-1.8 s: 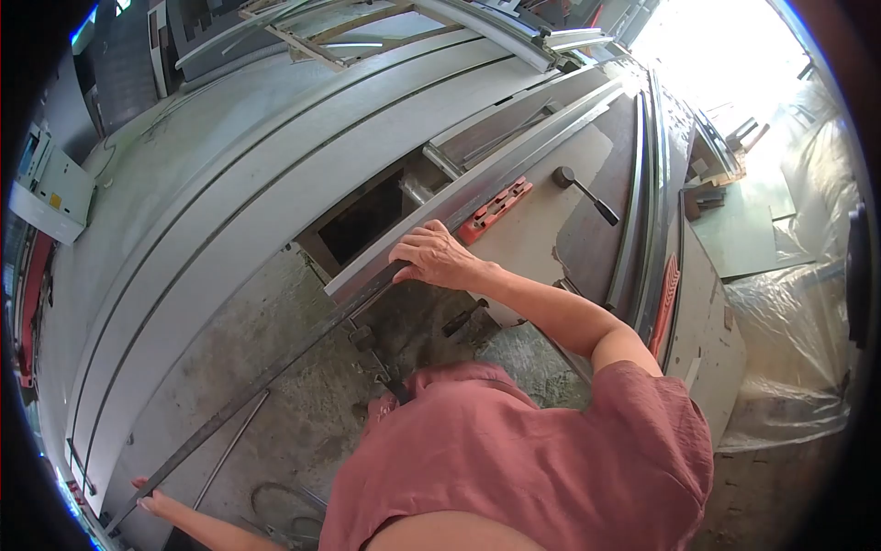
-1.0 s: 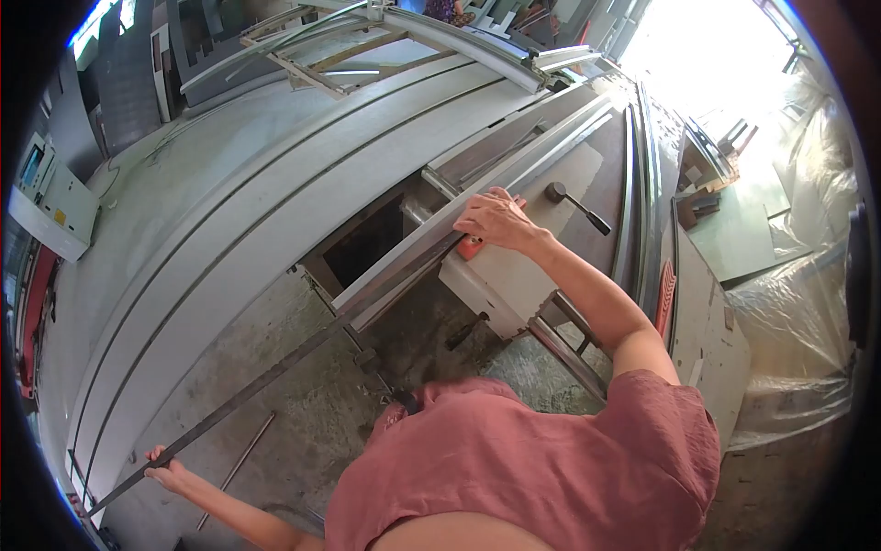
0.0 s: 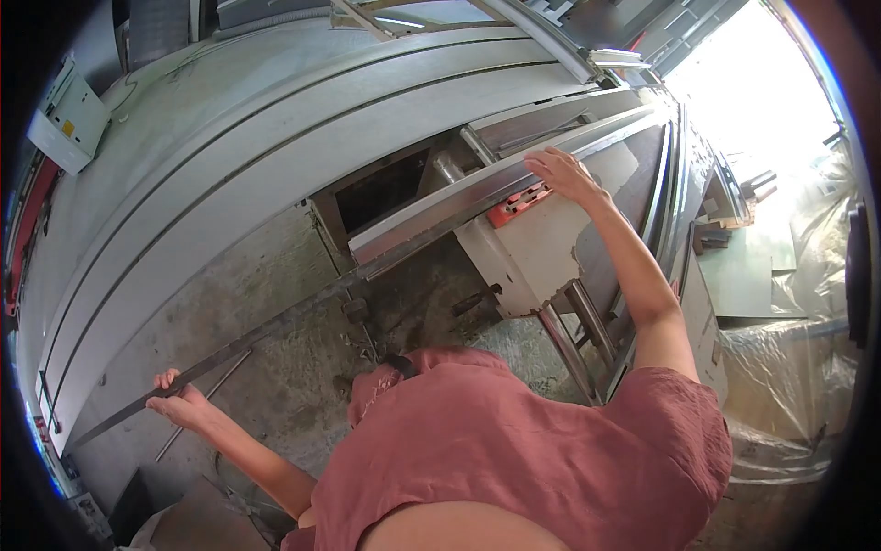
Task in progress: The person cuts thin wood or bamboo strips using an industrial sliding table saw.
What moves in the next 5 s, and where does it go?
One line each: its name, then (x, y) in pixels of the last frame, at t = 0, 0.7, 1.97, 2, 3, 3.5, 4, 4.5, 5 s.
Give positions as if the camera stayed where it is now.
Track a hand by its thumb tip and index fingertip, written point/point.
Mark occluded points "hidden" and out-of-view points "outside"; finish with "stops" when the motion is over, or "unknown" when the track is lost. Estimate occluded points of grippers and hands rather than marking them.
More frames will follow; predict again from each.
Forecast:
long dark thin strip: (406, 251) (410, 249) (440, 232) (441, 231) (445, 228) (448, 229) (464, 220) (464, 218) (470, 212)
left hand: (144, 404)/(158, 384) (151, 415)/(163, 386) (112, 412)/(122, 401) (113, 411)/(123, 399) (148, 389)/(153, 368) (145, 398)/(156, 372) (92, 440)/(103, 429) (94, 424)/(103, 413) (104, 403)/(111, 391)
right hand: (523, 165)/(525, 160) (411, 254)/(420, 235) (472, 210)/(482, 203) (477, 208)/(486, 200) (512, 178)/(515, 166) (435, 236)/(442, 217) (440, 234)/(449, 217) (448, 234)/(455, 218) (481, 205)/(487, 193)

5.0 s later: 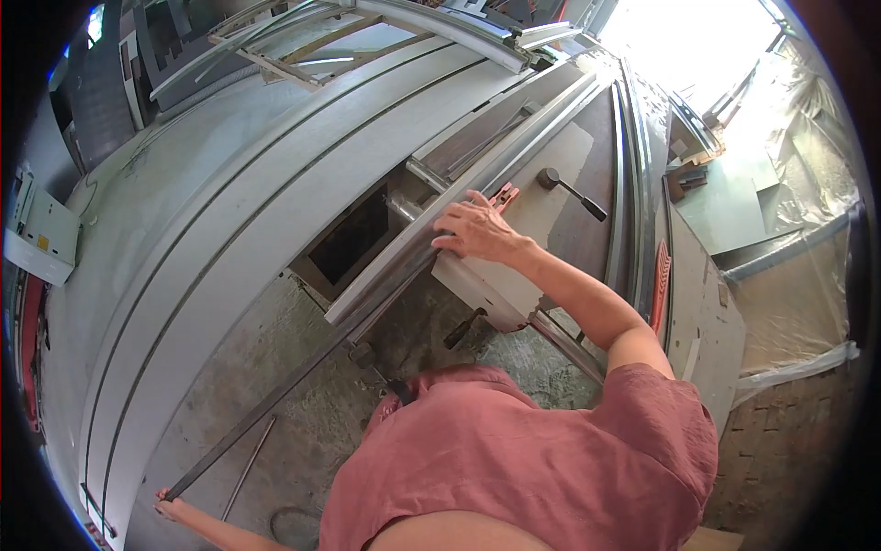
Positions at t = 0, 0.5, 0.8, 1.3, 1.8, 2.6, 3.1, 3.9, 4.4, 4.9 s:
long dark thin strip: (434, 248) (447, 234) (454, 224) (457, 220) (475, 201) (494, 191) (461, 229) (490, 198) (518, 170) (544, 142)
left hand: (152, 504)/(155, 493) (178, 505)/(183, 486) (194, 488)/(198, 475) (224, 475)/(226, 467) (248, 449)/(252, 441) (284, 414)/(284, 406) (285, 415)/(285, 402) (313, 383)/(309, 373) (348, 360)/(342, 348) (397, 298)/(394, 293)
right hand: (438, 245)/(441, 230) (474, 202)/(480, 198) (498, 175)/(504, 174) (522, 152)/(528, 152) (537, 131)/(546, 134) (515, 173)/(525, 146) (403, 324)/(409, 292) (479, 209)/(480, 194) (508, 184)/(501, 180) (526, 153)/(525, 152)

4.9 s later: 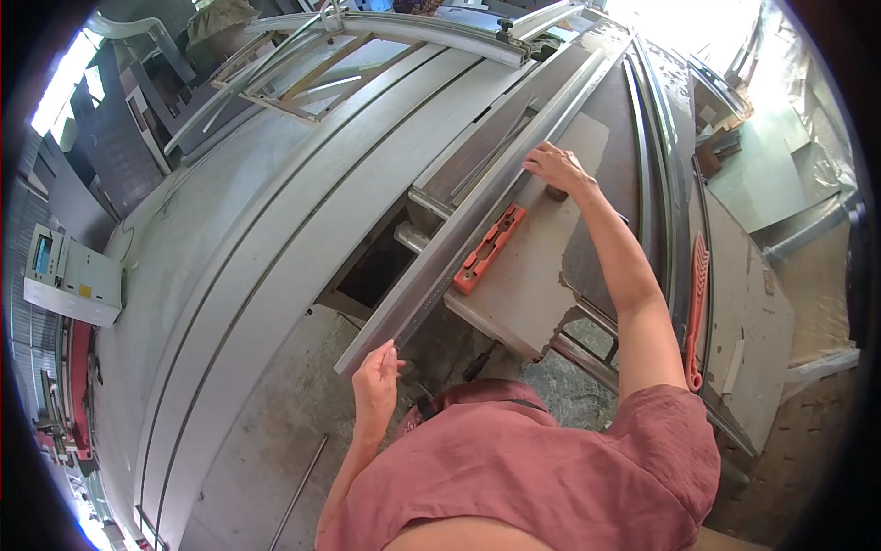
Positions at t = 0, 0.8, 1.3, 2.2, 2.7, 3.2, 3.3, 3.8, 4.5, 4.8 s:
long dark thin strip: (540, 154) (549, 137) (565, 124) (588, 102) (634, 117) (696, 239) (696, 239) hidden hidden hidden
shorter gray thin strip: (644, 158) (644, 158) (644, 158) (644, 158) (644, 158) (644, 158) (644, 158) (644, 158) (644, 158) (633, 174)
left hand: (392, 352)/(393, 344) (436, 287)/(435, 287) (475, 241)/(468, 247) (532, 191)/(520, 202) (529, 193)/(517, 166) (373, 387)/(374, 368) (373, 413)/(373, 389) (409, 506)/(405, 482) (516, 478)/(509, 452) (599, 415)/(587, 390)
right hand: (526, 166)/(528, 163) (513, 182)/(511, 170) (536, 185)/(517, 175) (536, 152)/(546, 150) (612, 162)/(613, 147) (689, 370)/(704, 348) (679, 378)/(696, 357) (635, 422)/(658, 407) (627, 310)/(650, 289) (642, 300)/(657, 277)

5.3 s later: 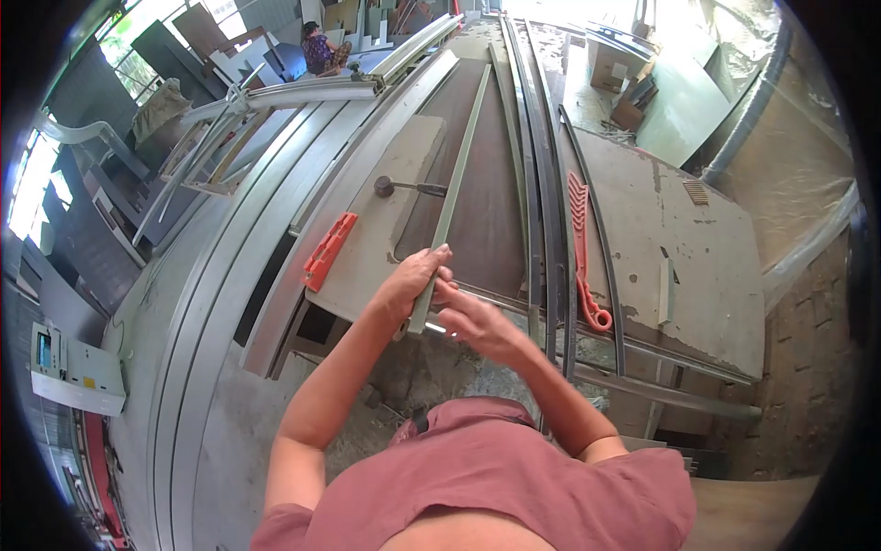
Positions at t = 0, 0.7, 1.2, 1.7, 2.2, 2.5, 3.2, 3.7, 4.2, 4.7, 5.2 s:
shorter gray thin strip: (457, 172) (444, 245) (326, 314) (253, 406) (264, 418) (274, 401) (289, 371) (303, 349) (321, 320) (345, 292) (357, 287)
left hand: (443, 246)/(448, 257) (368, 431)/(354, 417) (197, 505)/(195, 505) outside outside outside outside (216, 549)/(213, 535) (205, 509)/(208, 500) (209, 475)/(217, 469) (209, 444)/(222, 442)
right hand: (442, 308)/(441, 278) (449, 173)/(456, 189) (311, 257)/(312, 265) (217, 406)/(224, 408) (223, 399)/(229, 392) (243, 374)/(249, 360) (248, 330)/(267, 319) (265, 285)/(285, 279) (297, 224)/(317, 221) (329, 177)/(347, 177) (349, 152)/(367, 154)

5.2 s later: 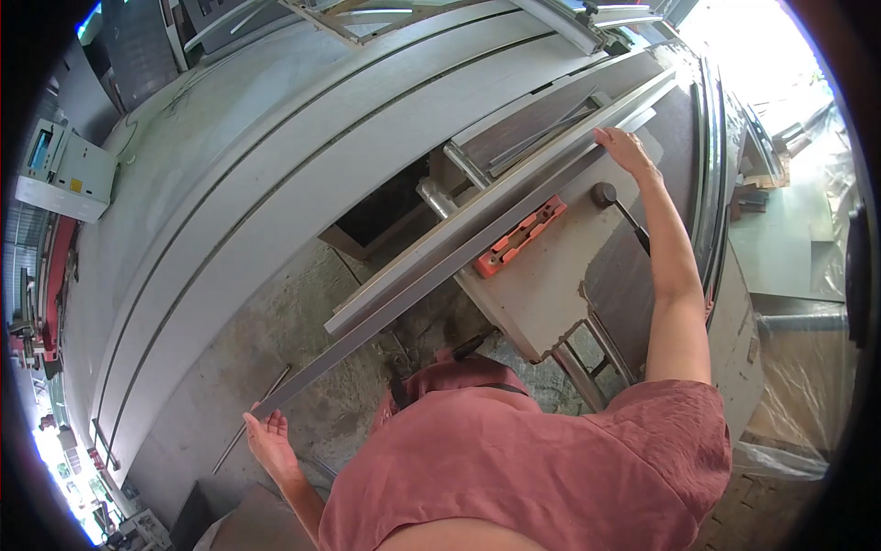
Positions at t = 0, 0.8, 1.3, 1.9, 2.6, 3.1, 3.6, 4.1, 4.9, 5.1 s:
shorter gray thin strip: (475, 245) (491, 237) (508, 219) (525, 205) (534, 203) (564, 183) (588, 153) (636, 150) (678, 244) (678, 242)
left hand: (243, 414)/(256, 403) (283, 398)/(289, 389) (282, 400)/(288, 392) (319, 379)/(330, 375) (415, 302)/(421, 297) (465, 249)/(464, 255) (511, 216)/(511, 230) (461, 223)/(464, 217) (338, 380)/(362, 360) (346, 411)/(366, 394)
right hand: (595, 129)/(601, 139) (571, 135)/(572, 134) (526, 201)/(533, 200) (564, 170)/(569, 169) (609, 130)/(611, 130) (629, 119)/(631, 123) (582, 170)/(576, 150) (631, 200)/(631, 179) (654, 366)/(656, 354) (614, 431)/(626, 427)

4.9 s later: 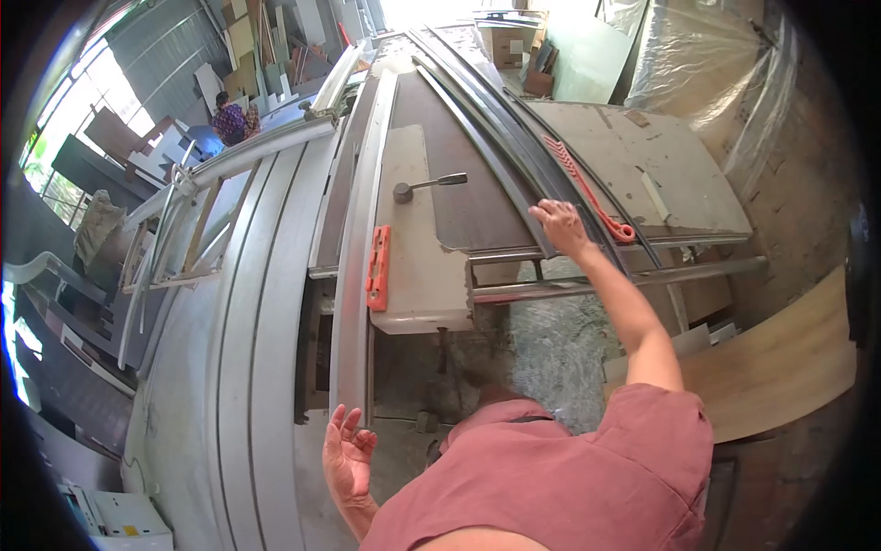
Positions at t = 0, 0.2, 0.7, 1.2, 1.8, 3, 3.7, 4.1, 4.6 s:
long olive-gray thin strip: (507, 149) (507, 149) (507, 149) (514, 139) (419, 157) (344, 424) (367, 487) (354, 526) (359, 528)
left hand: (329, 424)/(342, 407) (356, 442)/(366, 427) (458, 370)/(464, 359) (537, 229)/(545, 239) (492, 206)/(493, 234) (363, 436)/(350, 452) outside outside outside
right hand: (545, 220)/(535, 214) (577, 281)/(578, 268) (571, 238)/(586, 218) (573, 203)/(568, 205) (531, 140)/(507, 159) (405, 546)/(394, 542) (366, 515)/(354, 498) outside outside/(363, 546)

